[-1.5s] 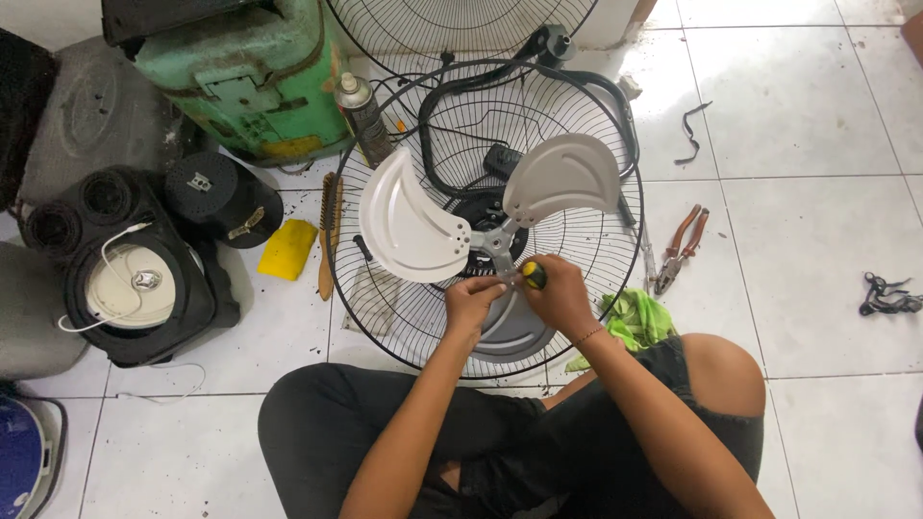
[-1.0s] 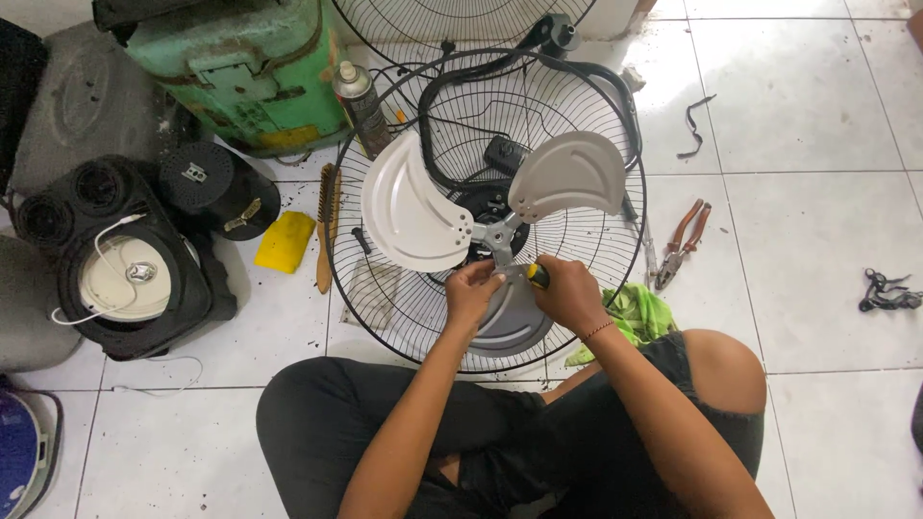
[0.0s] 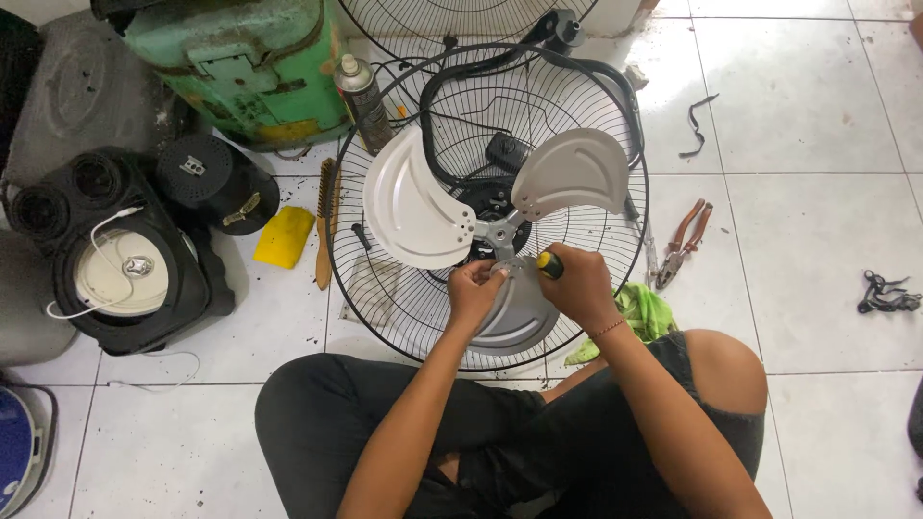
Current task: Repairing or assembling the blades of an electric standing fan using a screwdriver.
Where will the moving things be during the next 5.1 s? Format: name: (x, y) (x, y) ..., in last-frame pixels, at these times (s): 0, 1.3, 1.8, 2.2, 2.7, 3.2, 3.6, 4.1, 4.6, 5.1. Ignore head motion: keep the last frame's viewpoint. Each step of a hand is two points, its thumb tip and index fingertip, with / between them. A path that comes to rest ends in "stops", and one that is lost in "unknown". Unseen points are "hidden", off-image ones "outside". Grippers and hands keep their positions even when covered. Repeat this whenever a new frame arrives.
yellow and black screwdriver: (547, 264) (517, 277) (520, 275) (521, 275) (512, 278) (507, 277) (511, 271) (510, 273) stops
right hand: (546, 272)/(545, 263) (518, 281)/(509, 266) (522, 276)/(510, 268) (522, 279)/(513, 264) (520, 280)/(518, 271) (517, 280)/(514, 269) (516, 280)/(521, 264) (519, 277)/(518, 265) (518, 284)/(514, 269) (514, 286)/(516, 268)

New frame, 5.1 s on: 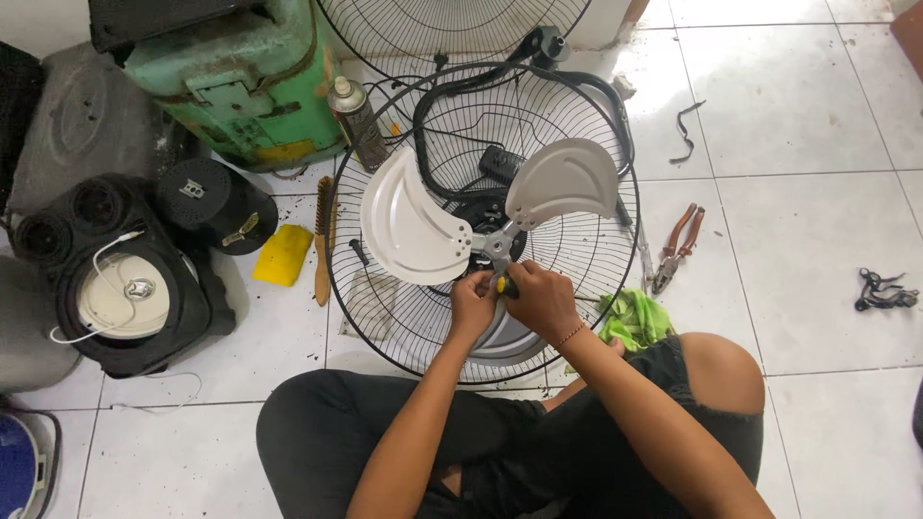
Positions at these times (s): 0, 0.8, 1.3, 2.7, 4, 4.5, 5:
yellow and black screwdriver: (505, 285) (555, 311) (539, 311) (517, 290) stops
right hand: (510, 292)/(511, 275) (544, 318)/(559, 305) (533, 322)/(542, 312) (524, 313)/(506, 292) (530, 301)/(528, 296) (518, 307)/(519, 297) (521, 310)/(516, 300)

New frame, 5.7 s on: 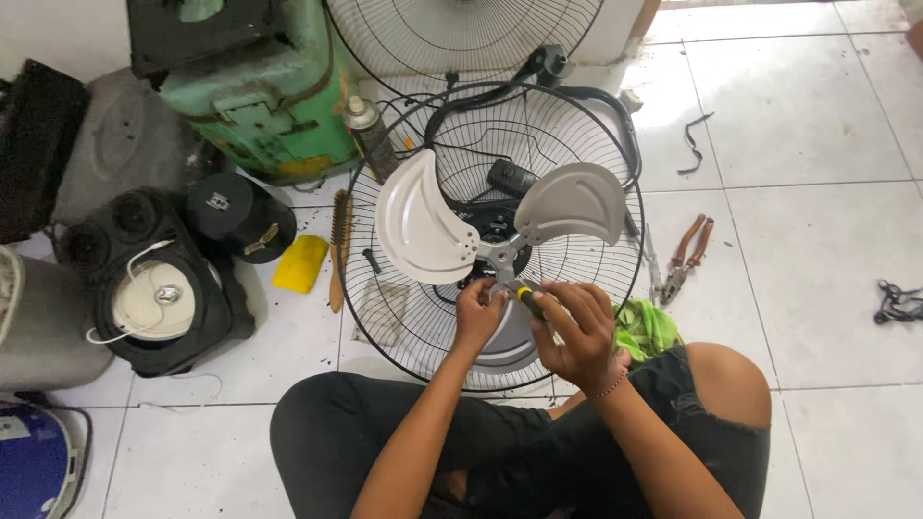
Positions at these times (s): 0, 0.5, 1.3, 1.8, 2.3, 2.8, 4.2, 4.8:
yellow and black screwdriver: (529, 300) (531, 304) (517, 308) (520, 307) (521, 304) (520, 304) (509, 311) (513, 309)
right hand: (527, 312)/(529, 297) (534, 316)/(528, 309) (519, 324)/(519, 313) (525, 316)/(526, 304) (523, 318)/(523, 305) (524, 316)/(522, 307) (510, 334)/(497, 321) (510, 329)/(501, 319)

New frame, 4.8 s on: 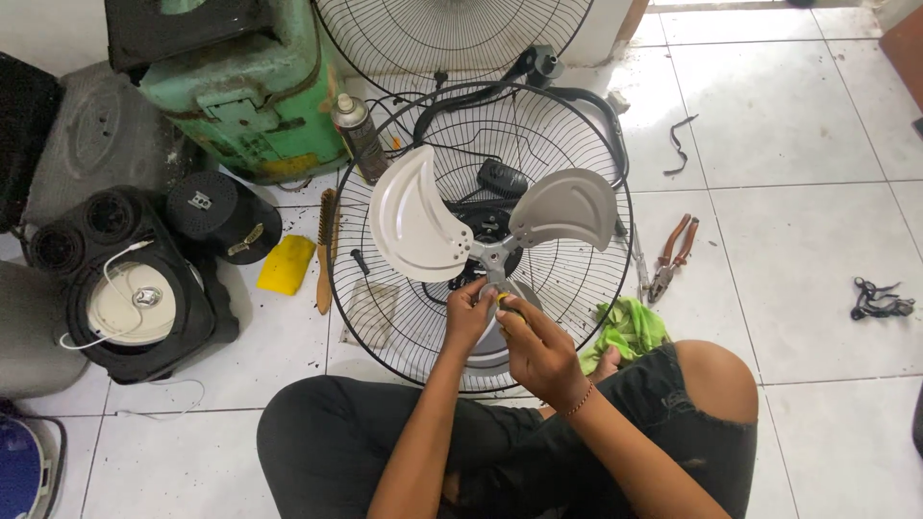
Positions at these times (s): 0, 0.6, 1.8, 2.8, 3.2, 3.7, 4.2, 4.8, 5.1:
yellow and black screwdriver: (509, 304) (561, 303) (555, 305) (555, 306) (558, 307) (555, 306) (556, 305) stops
left hand: (491, 295)/(494, 279) (495, 316)/(481, 282) (342, 322)/(339, 320) (359, 333)/(353, 326) (349, 291)/(354, 295) (352, 337)/(344, 333) (356, 334)/(347, 325) (342, 330)/(337, 325) (326, 322)/(313, 315)
right hand: (506, 324)/(497, 314) (547, 307)/(581, 273) (542, 299)/(552, 278) (541, 299)/(550, 278) (542, 299)/(553, 276) (541, 300)/(553, 277) (543, 297)/(553, 277) (544, 298)/(552, 280) (551, 294)/(558, 279)

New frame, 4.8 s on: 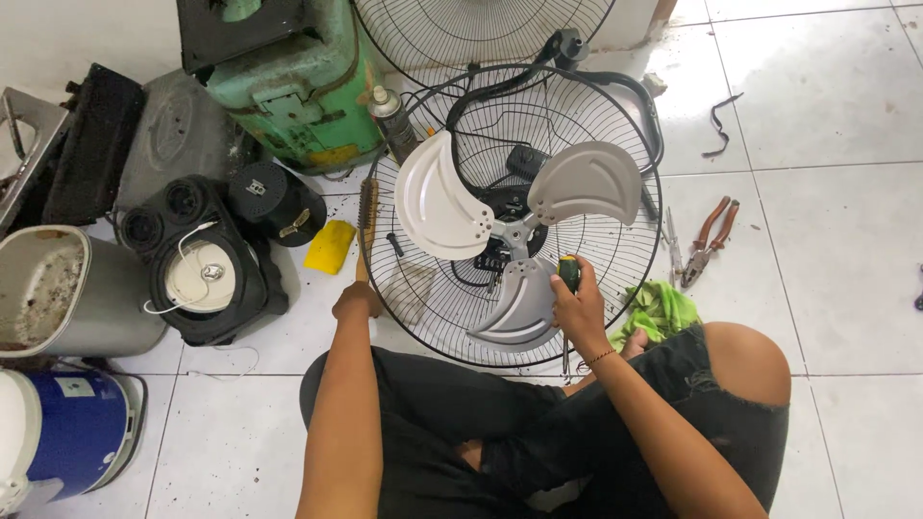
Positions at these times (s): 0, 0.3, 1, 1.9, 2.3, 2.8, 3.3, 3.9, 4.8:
yellow and black screwdriver: (568, 283) (573, 281) (545, 303) (529, 287) (515, 287) stops
left hand: (371, 307)/(368, 303) (356, 298)/(345, 292) (515, 301)/(519, 298) (487, 283)/(492, 273) (503, 286)/(508, 277) stops
right hand: (555, 277)/(566, 260) (560, 272)/(570, 259) (527, 307)/(525, 299) (522, 291)/(521, 275) (512, 288)/(509, 273) stops

